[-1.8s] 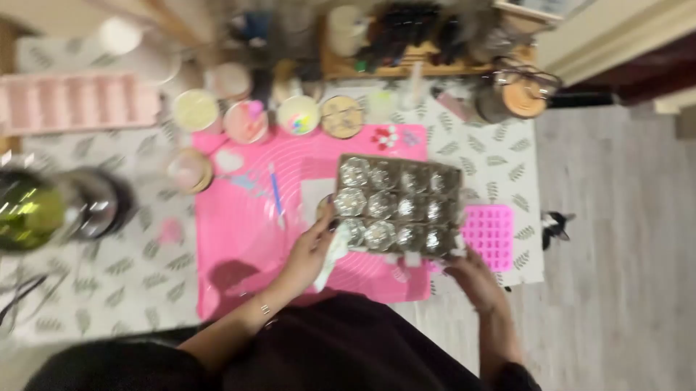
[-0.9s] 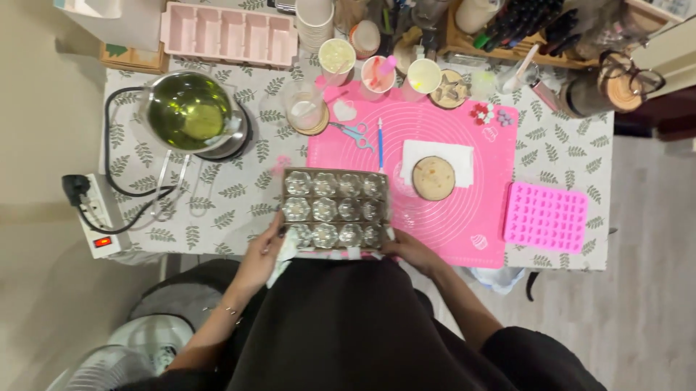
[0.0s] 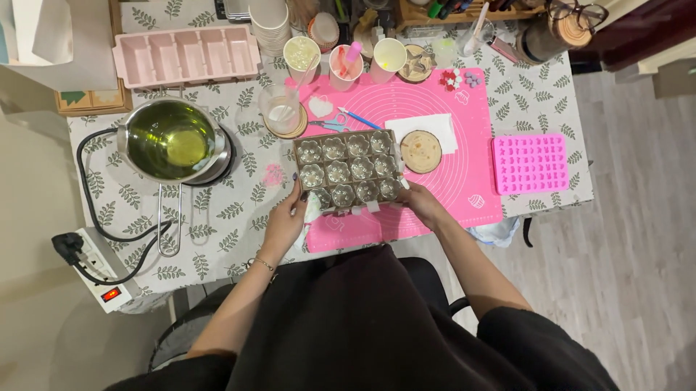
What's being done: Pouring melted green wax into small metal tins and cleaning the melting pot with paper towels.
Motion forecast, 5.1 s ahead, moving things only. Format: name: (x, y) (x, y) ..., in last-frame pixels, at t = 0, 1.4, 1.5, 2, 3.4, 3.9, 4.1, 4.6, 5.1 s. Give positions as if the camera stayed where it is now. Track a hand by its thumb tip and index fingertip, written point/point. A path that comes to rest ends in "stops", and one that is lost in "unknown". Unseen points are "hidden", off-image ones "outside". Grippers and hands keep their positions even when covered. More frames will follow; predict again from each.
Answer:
cardboard tray of small metal tins: (349, 171) (325, 182) stops
crumpled stained paper towel: (311, 207) (491, 164) (489, 163) (500, 158) (511, 132) hidden hidden hidden (533, 118)
bright pink silicone mold: (530, 163) (524, 156) (529, 154) (519, 112) (508, 116) stops
left hand: (304, 201)/(299, 177) (463, 152)/(460, 164) (462, 151)/(459, 163) (472, 145)/(468, 158) (506, 158)/(508, 116) (496, 137)/(489, 101) (493, 124)/(488, 90) (473, 138)/(464, 109) (487, 130)/(478, 100)
right hand: (397, 193)/(389, 189) (554, 165)/(546, 156) (559, 162)/(552, 154) (550, 123)/(545, 121) (481, 107)/(470, 119) (460, 135)/(431, 134) (456, 144)/(430, 144) (490, 90)/(489, 126) (512, 124)/(505, 116)

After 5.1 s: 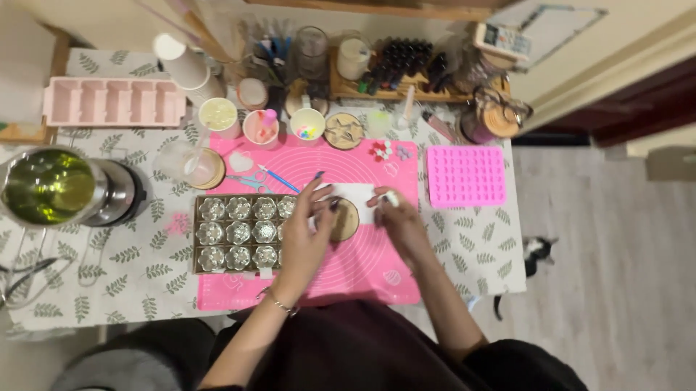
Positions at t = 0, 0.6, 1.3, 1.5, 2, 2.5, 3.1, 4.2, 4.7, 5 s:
crumpled stained paper towel: (389, 200) (538, 334) (511, 281) (511, 281) hidden hidden hidden hidden hidden hidden
clear plastic bag of wicks: hidden hidden hidden hidden hidden hidden hidden (351, 212) (237, 237) (202, 240)
left hand: (331, 209)/(321, 178) (502, 269)/(505, 272) (530, 287)/(531, 289) (530, 275)/(530, 275) (491, 221)/(497, 243) (290, 141)/(305, 143) (281, 142)/(284, 132) (318, 190)/(352, 194) (206, 229)/(211, 226) (143, 241)/(158, 222)
right hand: (382, 202)/(375, 193) (528, 333)/(525, 319) (494, 289)/(485, 288) (480, 301)/(474, 297) (529, 264)/(527, 257) (376, 123)/(375, 116) (331, 55)/(336, 38) (362, 186)/(355, 179) (268, 219)/(262, 207) (246, 211)/(237, 204)

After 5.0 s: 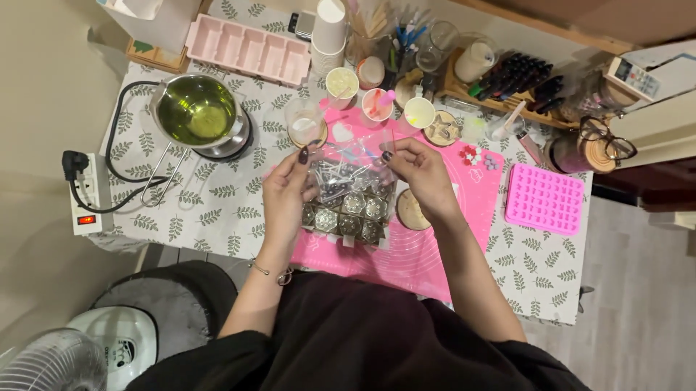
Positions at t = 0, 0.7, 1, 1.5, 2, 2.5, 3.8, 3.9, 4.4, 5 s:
clear plastic bag of wicks: (346, 174) (351, 177) (353, 177) (365, 189) (354, 183) (368, 182) (385, 171) (393, 185) (428, 187) (481, 173)
left hand: (305, 160)/(313, 148) (339, 172)/(339, 137) (342, 176)/(345, 141) (362, 178)/(365, 148) (346, 170)/(355, 153) (361, 180)/(370, 160) (396, 175)/(391, 159) (397, 173)/(391, 163) (437, 210)/(424, 140) (387, 195)/(390, 181)
right hand: (390, 159)/(382, 151) (353, 170)/(343, 162) (356, 172)/(345, 162) (368, 167)/(363, 168) (357, 168)/(351, 166) (374, 176)/(380, 178) (402, 167)/(399, 161) (406, 175)/(397, 166) (453, 183)/(450, 174) (497, 170)/(497, 173)

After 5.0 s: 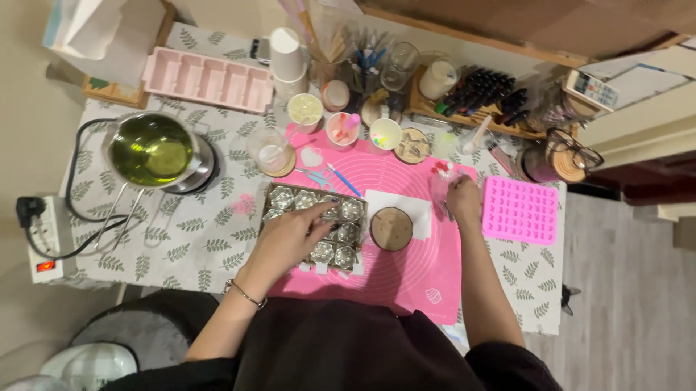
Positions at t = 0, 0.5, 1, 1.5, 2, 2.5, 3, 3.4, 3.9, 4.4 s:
cardboard tray of small metal tins: (312, 226) (312, 226) (312, 226) (298, 216) (315, 218) (307, 216) (305, 218) (305, 222) (315, 226) (296, 233)
clear plastic bag of wicks: (442, 187) (431, 190) (420, 194) stops
steel melting pot with wire handle: (151, 150) (151, 150) (112, 144) (106, 141) (118, 144) (112, 144) (116, 147) (116, 148) (170, 166) (205, 195)
left hand: (327, 223)/(332, 208) (19, 248)/(7, 241) (91, 217)/(111, 211) (100, 199)/(101, 213) (113, 206)/(108, 221) (110, 209)/(102, 223) (115, 213)/(107, 227) (115, 220)/(102, 236) (158, 243)/(148, 260) (202, 266)/(197, 283)
right hand: (456, 184)/(456, 186) (405, 172)/(402, 174) (351, 199)/(330, 207) (342, 233)/(324, 237) (350, 245)/(354, 243) (340, 238)/(349, 239) (339, 239)/(347, 244) (341, 246)/(345, 254) (358, 238)/(378, 231) (352, 206)/(340, 205)

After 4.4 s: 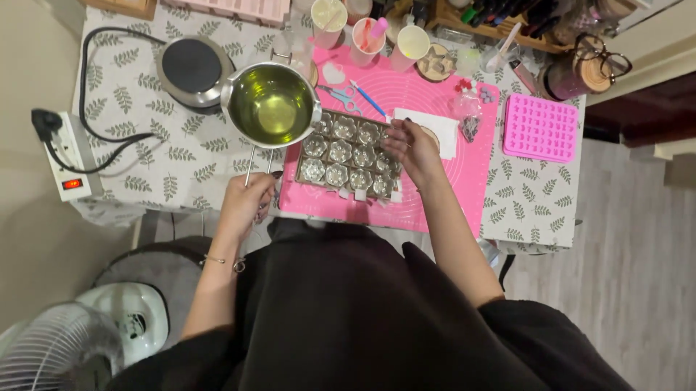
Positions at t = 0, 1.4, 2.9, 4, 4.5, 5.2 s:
steel melting pot with wire handle: (271, 104) (271, 118) (261, 131) (279, 123) stops
wooden coaster with clear plastic beaker: (303, 70) (303, 70) (286, 60) (296, 66) stops
left hand: (270, 181)/(268, 197) (287, 182)/(290, 196) (275, 198)/(277, 212) (288, 187)/(289, 198) (289, 186)/(287, 200) (288, 187)/(284, 201)
right hand: (407, 124)/(392, 126) (405, 149)/(398, 151) (295, 89)/(306, 56) (429, 163)/(426, 156) (420, 177)/(419, 169) (415, 186)/(414, 179)

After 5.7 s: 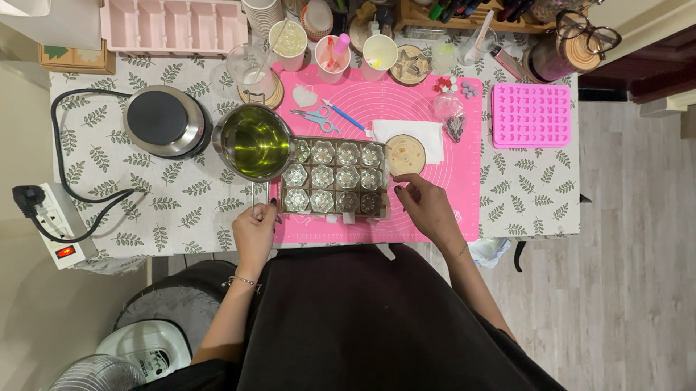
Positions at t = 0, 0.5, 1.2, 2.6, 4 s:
steel melting pot with wire handle: (254, 142) (256, 142) (252, 141) (289, 131) (288, 128)
left hand: (271, 206)/(270, 222) (271, 207)/(269, 224) (272, 205)/(275, 220) (291, 199)/(282, 217) (294, 198)/(295, 213)
right hand: (397, 190)/(397, 181) (397, 191)/(397, 181) (395, 189)/(394, 180) (405, 195)/(405, 184) (408, 199)/(407, 189)

